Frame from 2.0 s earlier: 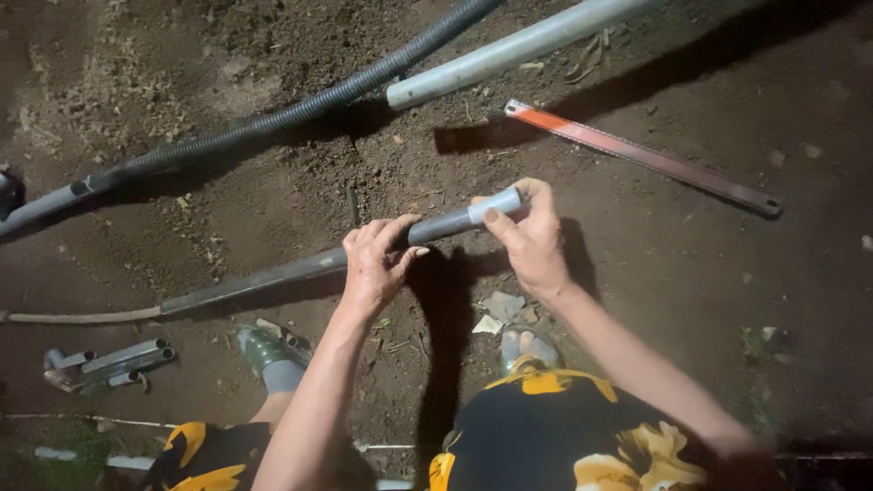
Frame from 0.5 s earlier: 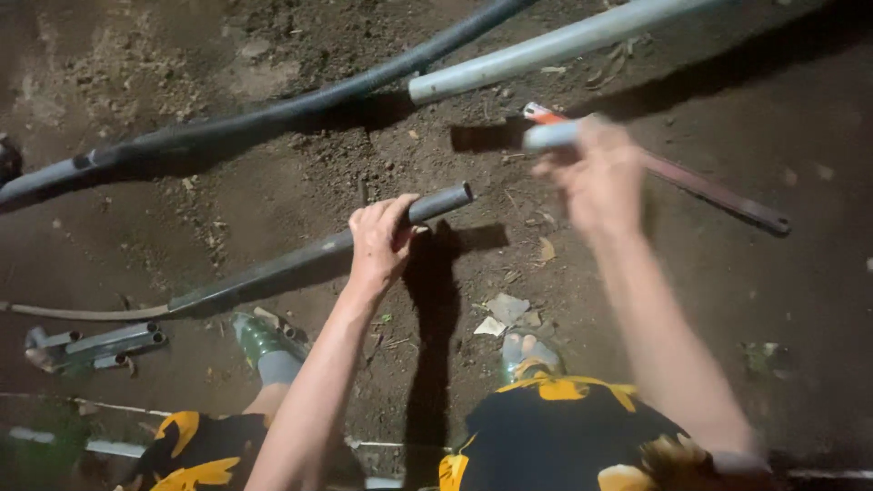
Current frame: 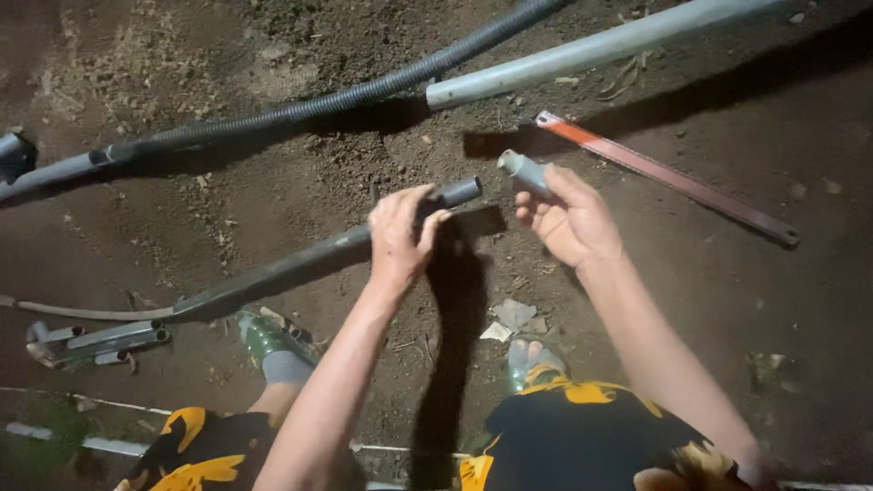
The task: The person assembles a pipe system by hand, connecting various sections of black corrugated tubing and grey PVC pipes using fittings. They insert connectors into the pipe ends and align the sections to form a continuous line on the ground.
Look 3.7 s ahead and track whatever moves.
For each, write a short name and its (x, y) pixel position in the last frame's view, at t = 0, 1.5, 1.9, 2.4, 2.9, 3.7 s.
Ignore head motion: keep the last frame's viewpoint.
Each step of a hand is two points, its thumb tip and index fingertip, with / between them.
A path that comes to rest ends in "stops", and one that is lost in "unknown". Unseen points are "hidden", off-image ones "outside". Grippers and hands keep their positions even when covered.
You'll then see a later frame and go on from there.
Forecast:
short grey threaded connector: (527, 172) (396, 124) (405, 123) (405, 134) (427, 175) (511, 272)
long light grey PVC pipe: (587, 52) (612, 49) (618, 57) (620, 61) (628, 59) (572, 85)
left hand: (448, 217)/(433, 186) (422, 139)/(416, 98) (423, 141)/(419, 101) (413, 155)/(393, 110) (431, 203)/(415, 169) (367, 333)/(366, 336)
right hand: (546, 168)/(547, 173) (505, 78)/(511, 94) (504, 90)/(503, 111) (507, 91)/(502, 115) (504, 97)/(503, 118) (536, 277)/(529, 279)

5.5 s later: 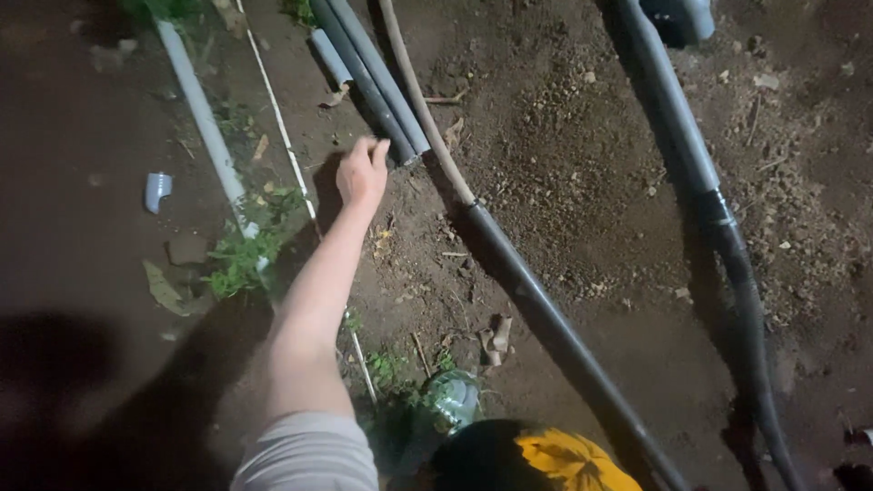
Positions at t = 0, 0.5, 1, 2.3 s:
dark grey pipe offcut: (363, 79) (361, 80) (356, 108) (380, 145)
left hand: (387, 142)/(377, 149) (404, 120)/(372, 122) (398, 164)/(373, 161) (348, 25)/(351, 13)

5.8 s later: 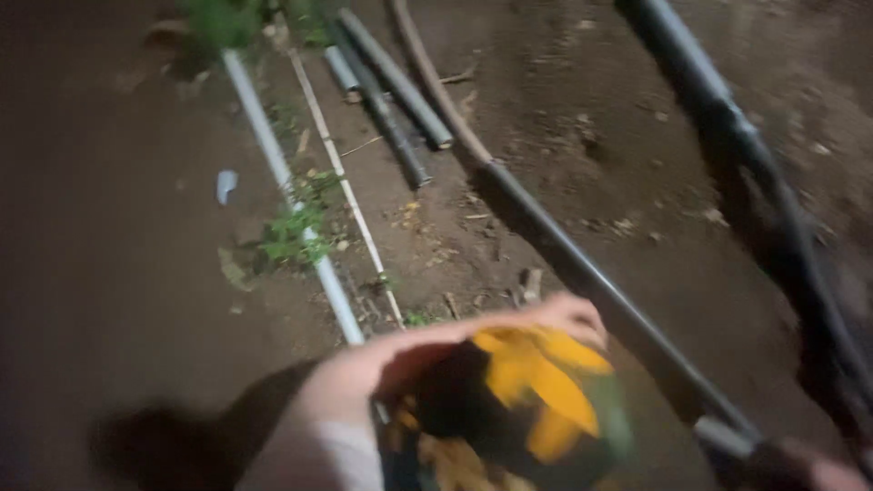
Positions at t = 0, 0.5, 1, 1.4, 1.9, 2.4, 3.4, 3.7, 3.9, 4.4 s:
long dark grey pipe: (614, 300) (614, 300) (616, 308) (617, 320) (626, 324) (630, 327) (639, 306) (638, 302) (637, 301) (652, 319)
left hand: (601, 343)/(604, 336) (786, 295)/(765, 280) (677, 393)/(710, 378) (681, 401)/(711, 385) (694, 403)/(725, 389) (701, 413)/(731, 396) (692, 387)/(735, 372) (690, 380)/(726, 363) (689, 379)/(722, 361) (715, 432)/(758, 426)

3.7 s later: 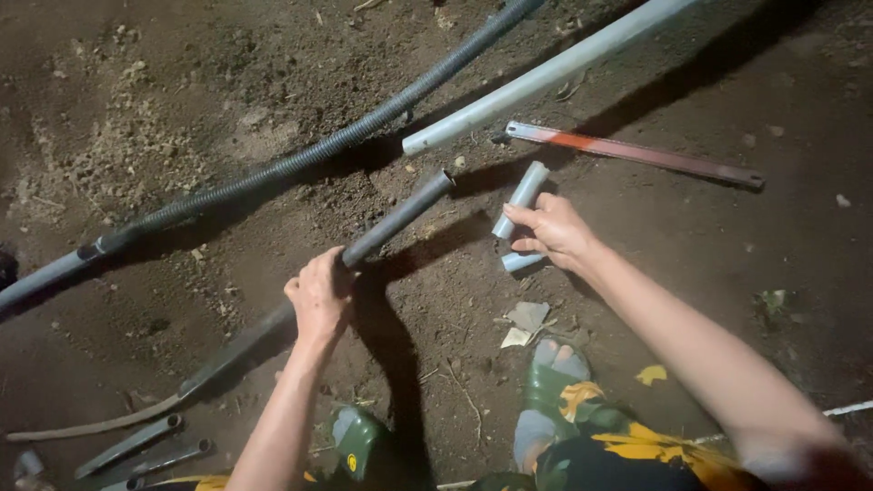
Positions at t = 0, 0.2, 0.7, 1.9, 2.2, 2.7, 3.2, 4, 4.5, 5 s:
long dark grey pipe: (336, 265) (335, 266) (323, 282) (317, 268) (330, 266) (320, 288) stops
short light grey pipe piece: (521, 200) (491, 222) (501, 224) stops
left hand: (356, 280)/(338, 250) (355, 282)/(338, 251) (377, 293)/(366, 259) (345, 289)/(333, 293) (372, 289)/(370, 282) (396, 308)/(385, 289) (413, 317)/(402, 299) (425, 353)/(414, 318) (418, 366)/(408, 334) (424, 387)/(405, 359)
right hand: (498, 203)/(514, 206) (498, 229)/(512, 219) (544, 137)/(546, 95) (816, 251)/(827, 240) (640, 227)/(637, 204) (583, 241)/(586, 218) (572, 255)/(570, 235) (417, 170)/(412, 167) (464, 61)/(465, 78) outside

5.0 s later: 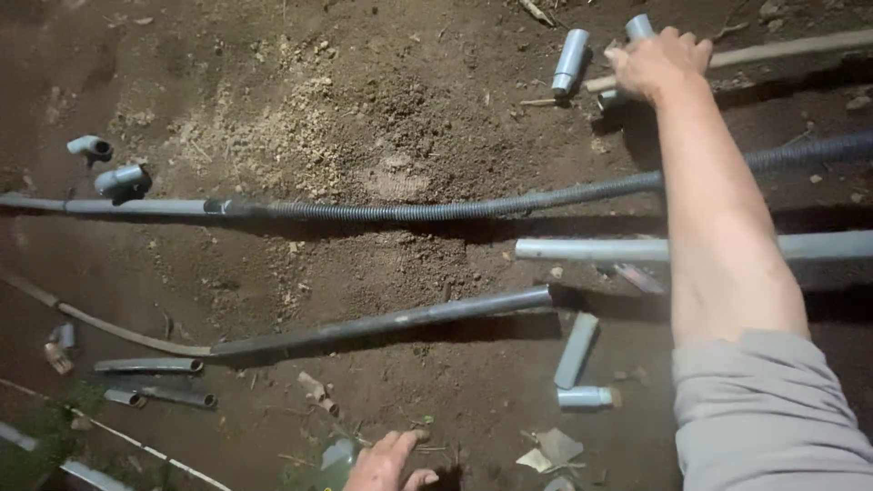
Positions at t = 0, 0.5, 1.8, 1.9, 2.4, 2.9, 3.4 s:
long light grey PVC pipe: (784, 247) (784, 247) (749, 292) (750, 296) (758, 303) (761, 285) (735, 296)
grey PVC elbow fitting: (634, 61) (609, 103) (459, 305) (459, 305) (466, 299) (470, 302) (494, 362)
left hand: (434, 474)/(426, 434) (449, 441)/(445, 404) (464, 330)/(442, 284) (465, 331)/(440, 284) (460, 328)/(446, 278) (469, 329)/(451, 282) (513, 382)/(498, 317)
right hand: (607, 46)/(628, 54) (627, 97)/(614, 94) (562, 290)/(563, 276) (561, 293)/(560, 282) (564, 299)/(561, 286) (561, 267)/(558, 259) (526, 372)/(495, 341)

